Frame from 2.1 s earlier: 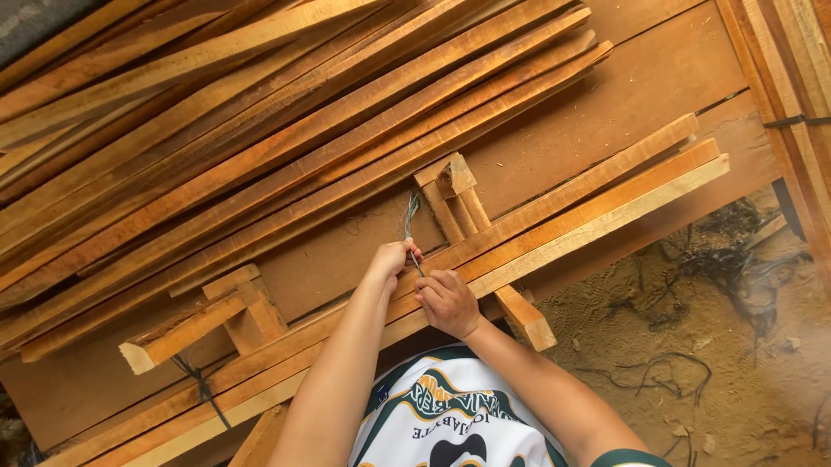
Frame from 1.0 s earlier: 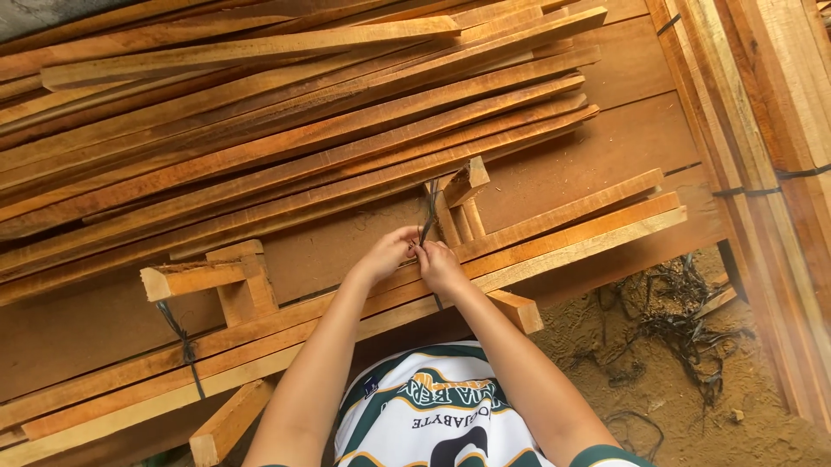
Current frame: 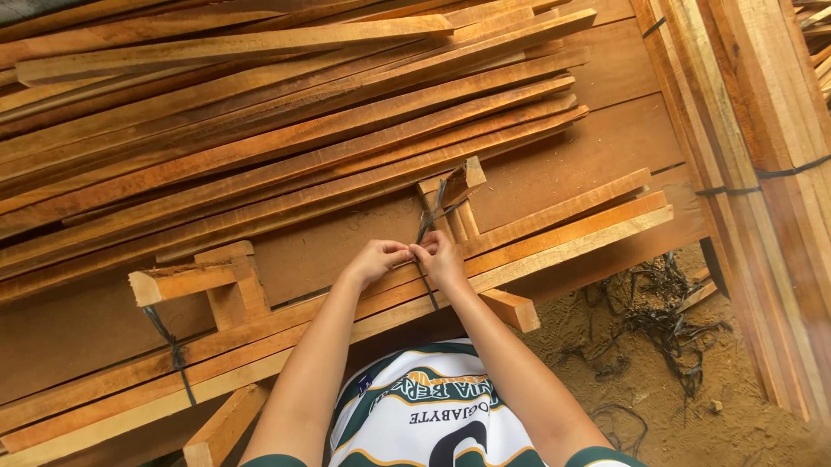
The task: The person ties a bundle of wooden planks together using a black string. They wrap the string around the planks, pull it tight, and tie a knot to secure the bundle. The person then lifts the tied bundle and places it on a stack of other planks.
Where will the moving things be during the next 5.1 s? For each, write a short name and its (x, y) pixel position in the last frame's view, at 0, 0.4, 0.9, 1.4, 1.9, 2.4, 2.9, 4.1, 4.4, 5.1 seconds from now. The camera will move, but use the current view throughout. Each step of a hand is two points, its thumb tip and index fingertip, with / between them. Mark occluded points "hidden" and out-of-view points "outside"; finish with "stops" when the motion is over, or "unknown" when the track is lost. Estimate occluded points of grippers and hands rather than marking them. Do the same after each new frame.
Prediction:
black string: (421, 243) (425, 241) (428, 242) (417, 251) (419, 250) (417, 258) (418, 253) (415, 262) (415, 259) (412, 256)
right hand: (410, 250)/(421, 246) (417, 260)/(412, 249) (422, 258)/(421, 258) (419, 260)/(415, 255) (420, 261)/(417, 246) (419, 260)/(422, 251) (417, 263)/(417, 252) (424, 279)/(430, 286) (421, 271)/(422, 270) (421, 259)/(413, 260)

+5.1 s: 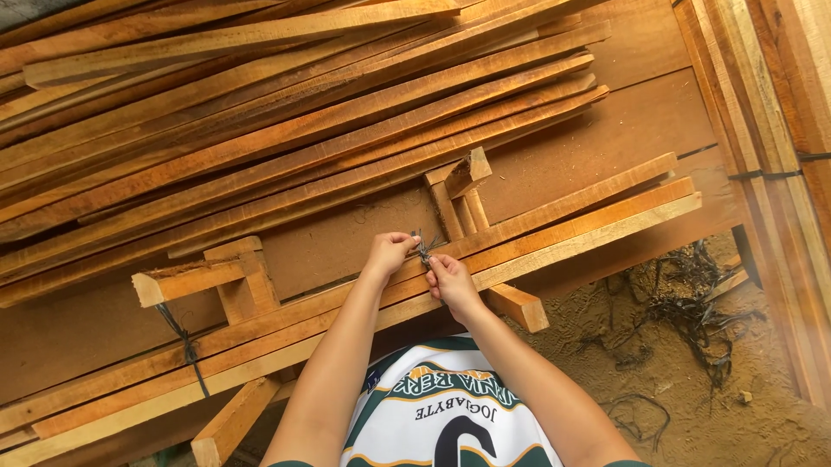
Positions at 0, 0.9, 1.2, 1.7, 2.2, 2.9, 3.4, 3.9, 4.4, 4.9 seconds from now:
bundle of wooden planks: (338, 313) (338, 313) (338, 313) (338, 313) (338, 313) (356, 308) (371, 311) (369, 310) (359, 309) (355, 310)
black string: (423, 254) (422, 258) (422, 260) (421, 259) (436, 282) stops
left hand: (418, 241)/(418, 241) (418, 240)/(418, 236) (413, 239)/(413, 236) (419, 251)/(420, 241) (426, 259)/(424, 256) (395, 326)/(356, 271) (377, 329)/(359, 272) (380, 334)/(355, 270) (369, 334)/(352, 275) (364, 337)/(349, 276)
right hand: (433, 258)/(425, 259) (424, 253)/(430, 237) (426, 241)/(425, 240) (419, 243)/(425, 244) (415, 235)/(414, 245) (412, 301)/(426, 249) (432, 318)/(419, 288) (405, 325)/(384, 274) (410, 328)/(382, 265) (403, 328)/(379, 268)

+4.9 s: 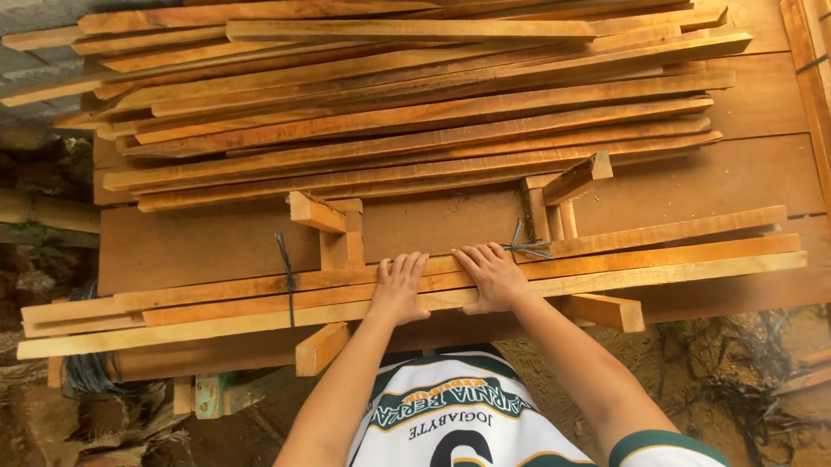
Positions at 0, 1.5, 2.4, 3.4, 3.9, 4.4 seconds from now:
bundle of wooden planks: (428, 283) (442, 288) (440, 285) (444, 283) (448, 285) (441, 251)
left hand: (424, 315)/(424, 255) (424, 318)/(416, 261) (415, 314)/(417, 267) (432, 314)/(426, 324) (424, 305)/(422, 302) (418, 283)/(421, 278)
right hand: (466, 312)/(456, 251) (474, 314)/(457, 255) (469, 312)/(467, 257) (447, 266)/(475, 258) (451, 280)/(473, 261) (461, 270)/(466, 231)

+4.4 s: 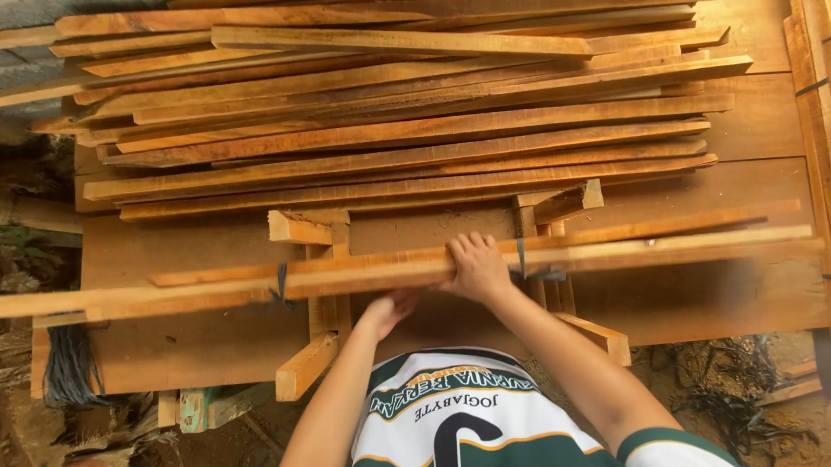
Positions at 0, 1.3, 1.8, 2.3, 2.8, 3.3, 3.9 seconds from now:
bundle of wooden planks: (422, 266) (424, 271) (417, 280) (387, 275) (407, 275) (418, 273) (415, 274)
left hand: (400, 295)/(405, 289) (403, 290)/(407, 252) (366, 299)/(379, 308) (277, 280)/(298, 277) (315, 275)/(334, 290) (502, 279)/(495, 278) (476, 265)/(491, 279)
right hand: (441, 285)/(448, 246) (453, 294)/(463, 253) (409, 280)/(425, 259) (308, 303)/(337, 274) (358, 265)/(377, 250) (472, 240)/(506, 250) (466, 246)/(492, 256)

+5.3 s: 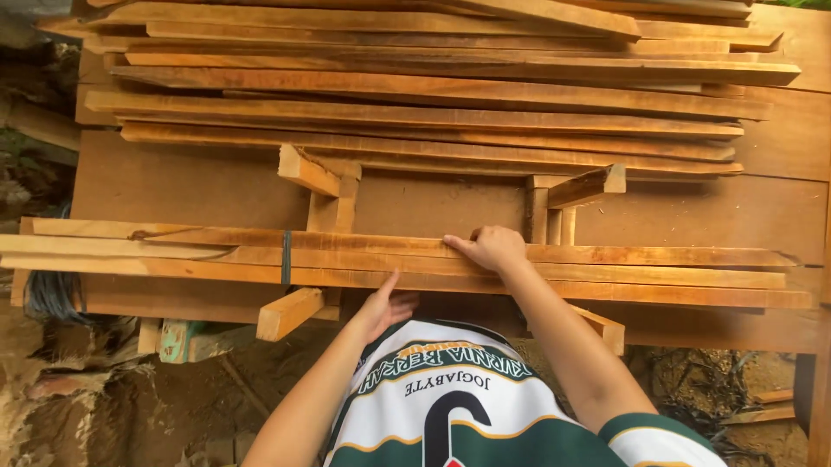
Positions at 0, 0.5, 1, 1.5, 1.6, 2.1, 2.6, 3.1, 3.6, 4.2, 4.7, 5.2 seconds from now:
bundle of wooden planks: (422, 265) (417, 269) (418, 270) (417, 277) (411, 276) (392, 269) (388, 267) (396, 278) (411, 293) (434, 283) (413, 289) (390, 281)
left hand: (397, 264)/(401, 280) (499, 264)/(480, 229) (477, 299)/(475, 240) (480, 300)/(478, 246) (461, 294)/(459, 284) (325, 257)/(350, 268) (323, 255)/(347, 271) (324, 268)/(348, 280) (449, 299)/(450, 289) (447, 267)/(444, 267) (393, 256)/(387, 259) (369, 257)/(366, 262)
right hand: (445, 239)/(473, 249) (516, 294)/(499, 318) (536, 268)/(514, 261) (534, 274)/(514, 292) (489, 297)/(490, 311) (384, 248)/(414, 254) (373, 246)/(408, 254) (406, 277)/(438, 267) (445, 301)/(452, 287) (487, 245)/(501, 264) (471, 259)/(484, 266) (397, 262)/(422, 269)

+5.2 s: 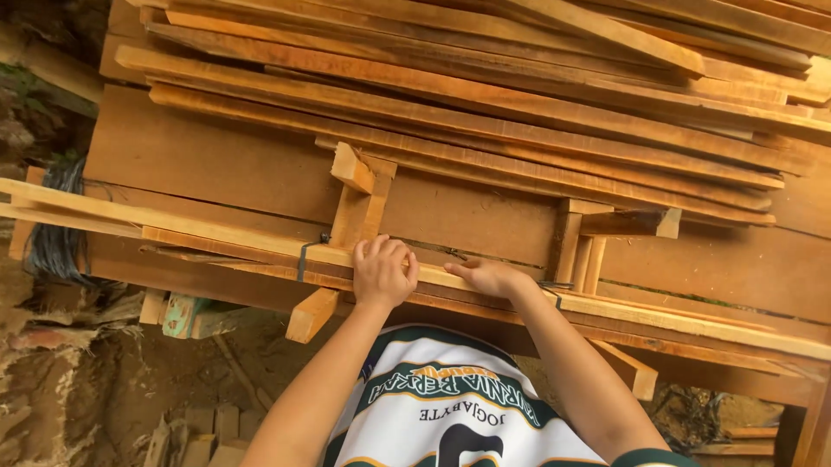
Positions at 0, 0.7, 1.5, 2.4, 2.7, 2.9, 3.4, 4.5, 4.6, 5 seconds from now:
bundle of wooden planks: (432, 283) (440, 289) (447, 276) (458, 291) (444, 275) (449, 284) (446, 283) (425, 293) stops
left hand: (411, 254)/(406, 258) (378, 284)/(389, 311) (389, 255)/(384, 265) (483, 288)/(471, 283) (507, 324)/(513, 243) (487, 322)/(505, 254) (488, 316)/(508, 256) (339, 259)/(368, 280) (342, 261)/(370, 281) (357, 270)/(358, 284)
right hand: (443, 265)/(460, 272) (456, 269)/(470, 266) (462, 255)/(495, 261) (499, 267)/(497, 274) (553, 310)/(525, 322) (583, 287)/(543, 294) (572, 290)/(546, 285) (390, 269)/(411, 269) (391, 269)/(408, 261) (388, 271)/(405, 249)

